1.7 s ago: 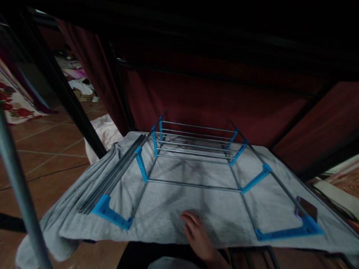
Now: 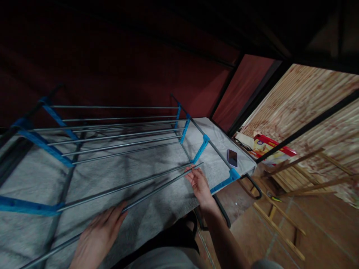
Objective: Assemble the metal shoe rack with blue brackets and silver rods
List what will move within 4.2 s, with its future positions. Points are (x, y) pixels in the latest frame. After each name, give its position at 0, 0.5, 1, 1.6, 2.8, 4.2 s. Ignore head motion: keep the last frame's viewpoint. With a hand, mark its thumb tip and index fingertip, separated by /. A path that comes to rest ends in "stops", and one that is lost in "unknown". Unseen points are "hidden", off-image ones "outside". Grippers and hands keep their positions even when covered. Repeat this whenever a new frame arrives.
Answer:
silver metal rod: (143, 199) (140, 197) (132, 199) (144, 199) (99, 160) (135, 192)
left hand: (120, 219)/(126, 207) (118, 217)/(117, 214) (110, 218)/(110, 210) (130, 210)/(133, 210) (112, 191)/(109, 166) (124, 201)/(122, 197)
right hand: (192, 169)/(193, 168) (200, 164)/(198, 162) (201, 159)/(199, 161) (184, 178)/(184, 177) (147, 189)/(145, 193) (189, 164)/(190, 166)

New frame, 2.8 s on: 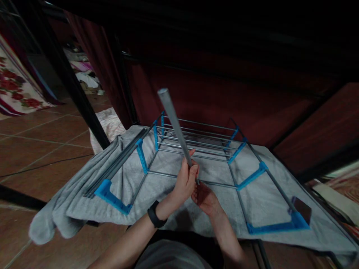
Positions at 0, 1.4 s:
silver metal rod: (184, 148) (190, 180)
left hand: (195, 165)/(194, 152) (180, 183)/(178, 181)
right hand: (198, 183)/(196, 185) (238, 181)/(238, 183)

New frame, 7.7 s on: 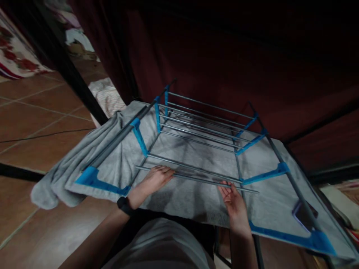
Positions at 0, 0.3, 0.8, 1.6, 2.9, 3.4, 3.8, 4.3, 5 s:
silver metal rod: (194, 178) (198, 178) (190, 174) (191, 172) (181, 169) (186, 176) stops
left hand: (173, 177)/(174, 175) (161, 171)/(161, 171) (155, 167)/(158, 165) (169, 173)/(169, 171) (184, 188)/(194, 186) (177, 180)/(180, 174) (172, 177)/(170, 173) (174, 180)/(171, 175) (175, 179)/(174, 177)
right hand: (231, 183)/(230, 184) (236, 184)/(234, 185) (224, 183)/(226, 183) (216, 174)/(216, 172) (199, 176)/(192, 169) (197, 179)/(192, 176) (223, 181)/(218, 173) (243, 183)/(242, 179) (248, 181)/(242, 179)

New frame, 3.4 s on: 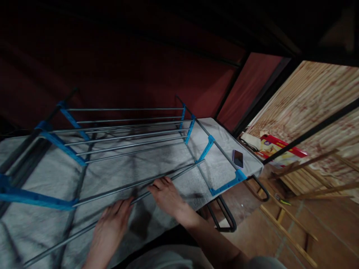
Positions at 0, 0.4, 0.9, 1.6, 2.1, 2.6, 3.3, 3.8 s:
silver metal rod: (140, 198) (138, 198) (143, 198) (140, 199) (139, 202) (152, 194) (157, 192) (158, 192)
left hand: (130, 209)/(134, 199) (123, 210)/(121, 207) (127, 213)/(123, 208) (128, 211)/(129, 207) (130, 211)/(129, 208) (139, 205)/(142, 199) (118, 210)/(117, 213) (117, 211)/(115, 213)
right hand: (154, 192)/(148, 192) (179, 177)/(172, 173) (192, 169)/(192, 165) (196, 165)/(192, 166) (199, 165)/(194, 168) (185, 175)/(185, 175) (191, 173)/(191, 173) (192, 172)/(193, 175)

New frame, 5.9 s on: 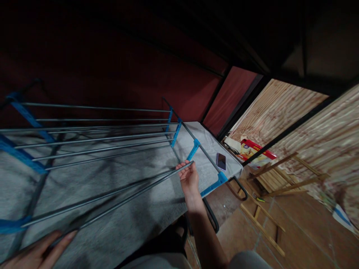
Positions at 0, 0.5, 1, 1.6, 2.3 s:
silver metal rod: (126, 200) (125, 204) (137, 189) (148, 127) (124, 195)
right hand: (193, 162)/(187, 163) (193, 161)/(190, 164) (149, 179)/(146, 177) (138, 169)/(138, 160) (135, 196)/(129, 191)

